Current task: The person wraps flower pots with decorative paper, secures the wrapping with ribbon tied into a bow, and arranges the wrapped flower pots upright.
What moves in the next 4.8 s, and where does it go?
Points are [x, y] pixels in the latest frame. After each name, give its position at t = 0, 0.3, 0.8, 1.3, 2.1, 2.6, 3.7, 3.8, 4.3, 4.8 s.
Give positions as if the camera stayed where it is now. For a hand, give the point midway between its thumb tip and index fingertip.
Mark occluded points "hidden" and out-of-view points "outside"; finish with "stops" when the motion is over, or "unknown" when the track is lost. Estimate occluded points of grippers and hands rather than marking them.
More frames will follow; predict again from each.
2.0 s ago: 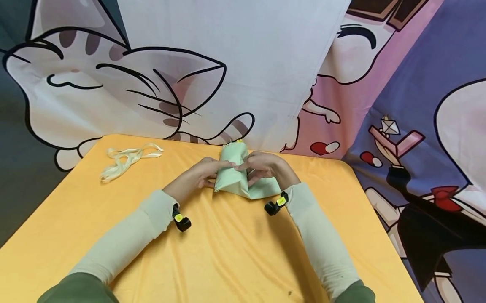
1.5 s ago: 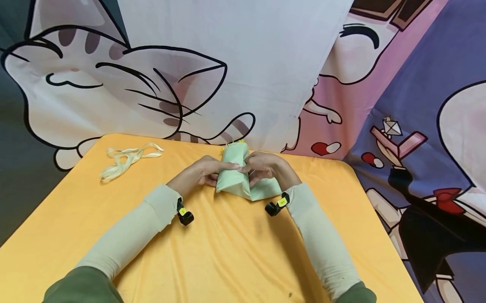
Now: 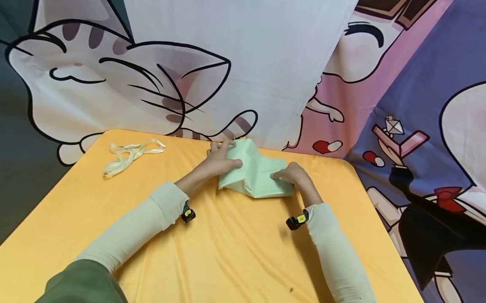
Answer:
flower pot wrapped in mint green paper: [248, 170] [249, 171] [249, 171] [250, 169] [244, 170] [243, 169] [239, 170] [238, 170] stops
left hand: [238, 154] [246, 158] [246, 166] [246, 167] [244, 157] [238, 155] [239, 154] [238, 155] [233, 149] [232, 171]
right hand: [279, 176] [276, 173] [274, 168] [264, 159] unknown

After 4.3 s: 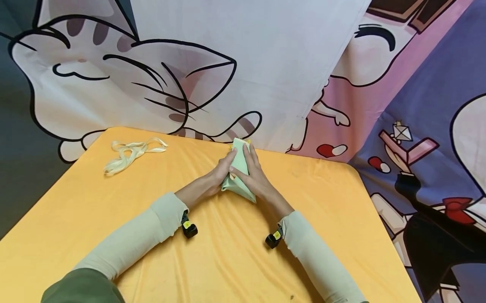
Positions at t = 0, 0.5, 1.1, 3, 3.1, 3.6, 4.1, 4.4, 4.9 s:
flower pot wrapped in mint green paper: [239, 171] [238, 170] [236, 171] [231, 182] stops
cream satin ribbon: [133, 153] [133, 153] [133, 153] [133, 153] [127, 150] [144, 150] [171, 151] [170, 152] [182, 154]
left hand: [236, 150] [235, 173] [233, 172] [166, 141] [157, 141] [190, 135] [235, 138] [233, 139] [225, 177]
right hand: [237, 155] [243, 156] [237, 171] [227, 192] stops

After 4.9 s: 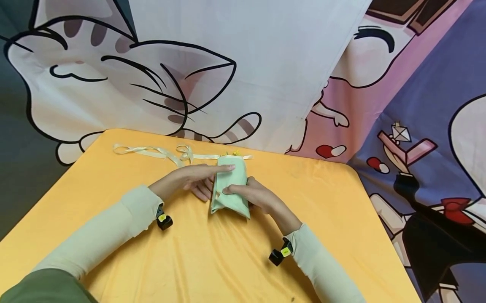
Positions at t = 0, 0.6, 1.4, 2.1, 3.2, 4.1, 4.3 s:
cream satin ribbon: [181, 155] [181, 155] [184, 157] [205, 155] [211, 159] stops
left hand: [225, 178] [229, 186] [229, 187] [229, 185] [228, 185] [221, 178] [185, 167]
right hand: [224, 193] [234, 188] [245, 160] [290, 161] [334, 169] [233, 188] [233, 189]

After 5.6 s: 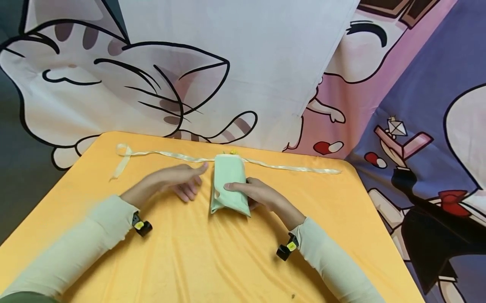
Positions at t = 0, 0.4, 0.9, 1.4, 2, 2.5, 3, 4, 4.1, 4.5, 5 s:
flower pot wrapped in mint green paper: [230, 183] [229, 184] [229, 184] [230, 184] [230, 185] [232, 165] [231, 162] [231, 161] [231, 160] [231, 167] [233, 181]
cream satin ribbon: [210, 160] [210, 160] [210, 160] [210, 160] [210, 160] [210, 160] [210, 160] [210, 160] [210, 160] [185, 160] [190, 168]
left hand: [201, 178] [222, 190] [224, 189] [225, 189] [225, 190] [227, 169] [227, 164] [225, 161] [226, 162] [227, 169] [229, 184]
right hand: [229, 189] [230, 187] [230, 190] [231, 191] [231, 191] [232, 169] [232, 165] [231, 167] [232, 168] [232, 174] [235, 191]

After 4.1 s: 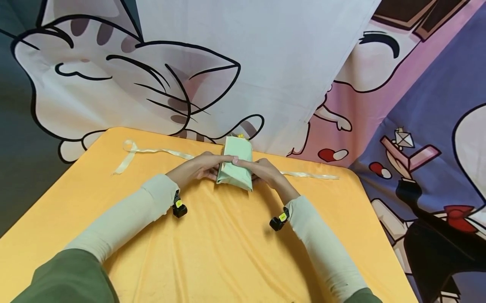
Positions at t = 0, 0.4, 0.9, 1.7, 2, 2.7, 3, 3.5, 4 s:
flower pot wrapped in mint green paper: [236, 162] [237, 169] [238, 183] stops
cream satin ribbon: [188, 157] [191, 160] [196, 168] [197, 168] [262, 191] [262, 190] [199, 170] stops
left hand: [231, 163] [232, 170] [233, 186] [229, 183] stops
right hand: [237, 170] [237, 176] [239, 194] [255, 189] [274, 187] [291, 190] [245, 193] [230, 196] [229, 194]

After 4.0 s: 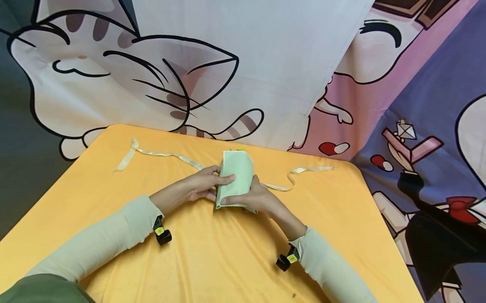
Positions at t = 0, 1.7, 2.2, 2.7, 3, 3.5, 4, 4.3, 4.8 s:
cream satin ribbon: [199, 166] [208, 174] [210, 175] [209, 174] [209, 175] [215, 177] [241, 168] stops
left hand: [230, 178] [131, 144] [146, 138] [154, 120] [193, 124] [262, 152] [228, 175] [220, 189] [235, 183]

